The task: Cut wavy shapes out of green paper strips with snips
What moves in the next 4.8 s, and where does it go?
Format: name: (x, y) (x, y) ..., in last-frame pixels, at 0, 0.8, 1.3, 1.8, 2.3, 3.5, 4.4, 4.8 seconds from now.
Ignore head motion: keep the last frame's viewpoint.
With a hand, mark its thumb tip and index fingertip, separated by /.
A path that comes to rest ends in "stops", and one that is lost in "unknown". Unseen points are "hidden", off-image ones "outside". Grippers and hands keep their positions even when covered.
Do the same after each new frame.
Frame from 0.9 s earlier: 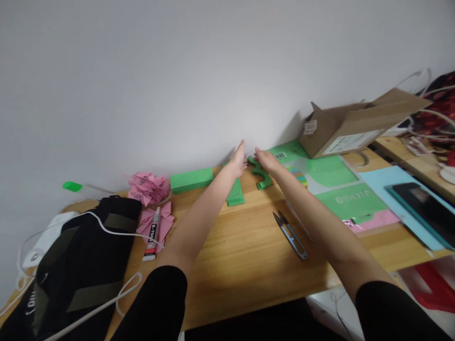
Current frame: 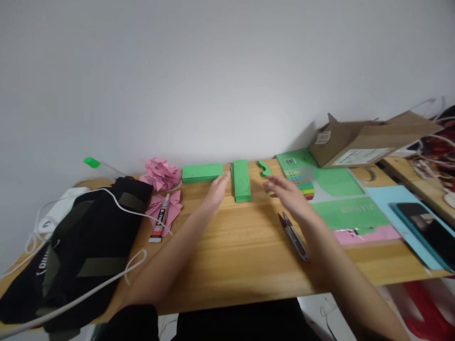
green paper strip with drawn wavy outline: (242, 180) (249, 223) (253, 252) stops
left hand: (227, 172)/(232, 169) (231, 231)/(242, 230) (219, 207)/(222, 200) (233, 184)/(238, 184) (231, 184)/(236, 183) (226, 179)/(233, 180) (224, 236)/(232, 234) (229, 252)/(238, 246)
right hand: (265, 178)/(264, 176) (257, 242)/(256, 228) (264, 250)/(267, 256) (246, 194)/(248, 187) (244, 188)/(247, 183) unknown

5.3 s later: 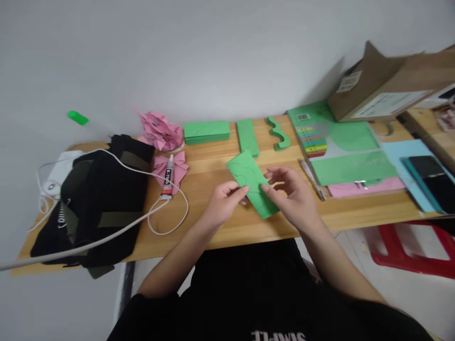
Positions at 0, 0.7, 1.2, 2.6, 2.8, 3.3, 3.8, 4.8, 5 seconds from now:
green paper strip with drawn wavy outline: (254, 185) (237, 197) (243, 185) (278, 160) (274, 159) (245, 161) (243, 150) (225, 135) (224, 107)
left hand: (251, 188)/(251, 194) (225, 201)/(225, 201) (229, 194)/(225, 197) (241, 165)/(242, 190) (234, 163)/(232, 191) (208, 158)/(203, 181) (256, 159)/(254, 178) (241, 133)/(240, 154) (241, 100)/(235, 122)
right hand: (264, 185)/(264, 174) (255, 199)/(251, 200) (260, 189)/(268, 194) (241, 160)/(242, 171) (258, 155)/(254, 159) (280, 155)/(291, 178) (274, 152)/(275, 175) (301, 200)/(297, 193) (301, 193)/(301, 194)

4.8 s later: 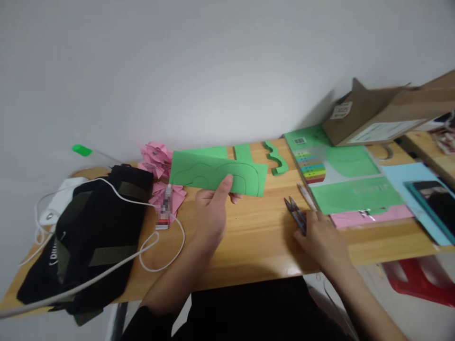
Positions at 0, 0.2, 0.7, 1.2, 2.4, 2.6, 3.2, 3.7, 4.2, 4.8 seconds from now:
green paper strip with drawn wavy outline: (219, 173) (215, 154) (166, 128) (163, 139) (152, 139) (156, 140) (158, 147) (168, 144) (168, 146) (165, 148)
blue-handled snips: (296, 215) (296, 216) (254, 182) (237, 194) (244, 185) (245, 184) (241, 182) (240, 186) (246, 185) (246, 186)
left hand: (234, 174)/(234, 193) (231, 149)/(226, 167) (187, 116)/(196, 136) (179, 128)/(211, 159) (166, 121)/(204, 161) (168, 123)/(195, 138) (179, 134)/(215, 169) (214, 139)/(219, 174) (221, 143)/(218, 179) (219, 138)/(219, 179)
right hand: (302, 229)/(298, 220) (301, 222)/(302, 223) (257, 190)/(247, 199) (243, 171)/(234, 200) (252, 162)/(242, 196) (252, 162)/(242, 196) (245, 159)/(245, 195) (247, 169)/(235, 197) (255, 171)/(242, 199) (254, 168)/(240, 200)

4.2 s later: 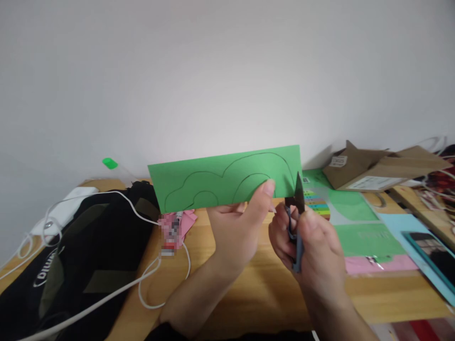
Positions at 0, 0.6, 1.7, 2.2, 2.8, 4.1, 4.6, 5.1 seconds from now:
green paper strip with drawn wavy outline: (227, 178) (226, 180) (227, 179) (230, 179) (230, 179) (233, 179) (234, 180) (238, 181)
blue-handled snips: (296, 220) (297, 220) (296, 218) (297, 219) (297, 218) (303, 214) (302, 213) (306, 209)
right hand: (302, 209)/(283, 231) (301, 206)/(282, 232) (301, 203)/(285, 233) (302, 203)/(284, 232) (301, 204)/(292, 237) (305, 201)/(297, 233) (303, 199)/(295, 231) (308, 194)/(295, 225)

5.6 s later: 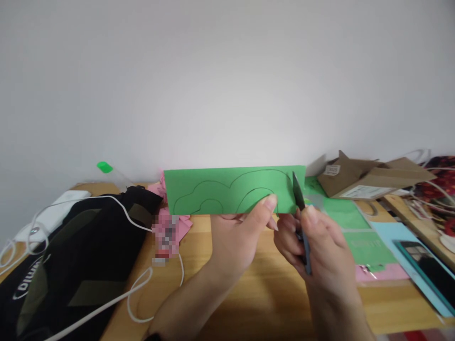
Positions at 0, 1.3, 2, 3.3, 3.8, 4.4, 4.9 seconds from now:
green paper strip with drawn wavy outline: (234, 190) (239, 189) (238, 189) (242, 189) (242, 189) (243, 189) (246, 190)
blue-handled snips: (301, 221) (308, 224) (310, 225) (319, 224) (321, 225) (323, 227) (334, 232)
left hand: (274, 194)/(273, 228) (278, 197)/(273, 232) (279, 199)/(272, 229) (288, 207)/(274, 232) (290, 208)/(274, 230) (290, 210)/(273, 234) (293, 214)/(272, 244)
right hand: (304, 206)/(292, 238) (310, 209)/(309, 247) (314, 211)/(313, 249) (324, 209)/(315, 243) (324, 209)/(318, 245) (324, 213)/(334, 258) (335, 217)/(344, 255)

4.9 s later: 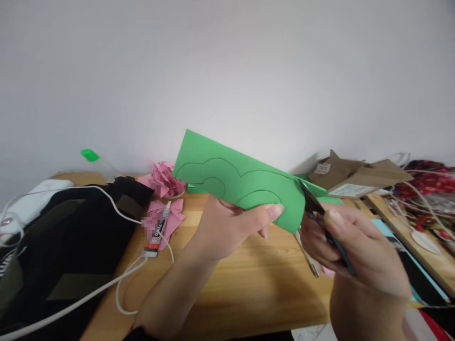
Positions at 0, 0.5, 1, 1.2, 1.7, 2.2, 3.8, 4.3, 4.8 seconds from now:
green paper strip with drawn wavy outline: (241, 181) (241, 181) (242, 182) (243, 183) (243, 183) (243, 182) (262, 202) (229, 236) (252, 316)
blue-handled snips: (323, 223) (321, 219) (324, 219) (325, 220) (322, 218) (321, 218) (364, 256) (409, 313) (284, 305)
left hand: (286, 205)/(265, 234) (288, 206)/(268, 232) (291, 208)/(266, 230) (288, 207)/(267, 228) (290, 211)/(268, 228) (291, 210)/(267, 228) (317, 258)/(290, 278) (261, 273)/(244, 284) outside
right hand: (327, 208)/(331, 245) (324, 202)/(327, 244) (327, 204)/(324, 241) (326, 202)/(322, 237) (326, 204)/(333, 246) (320, 203)/(330, 246) (374, 256)/(394, 303) (406, 279)/(367, 306) outside/(284, 340)

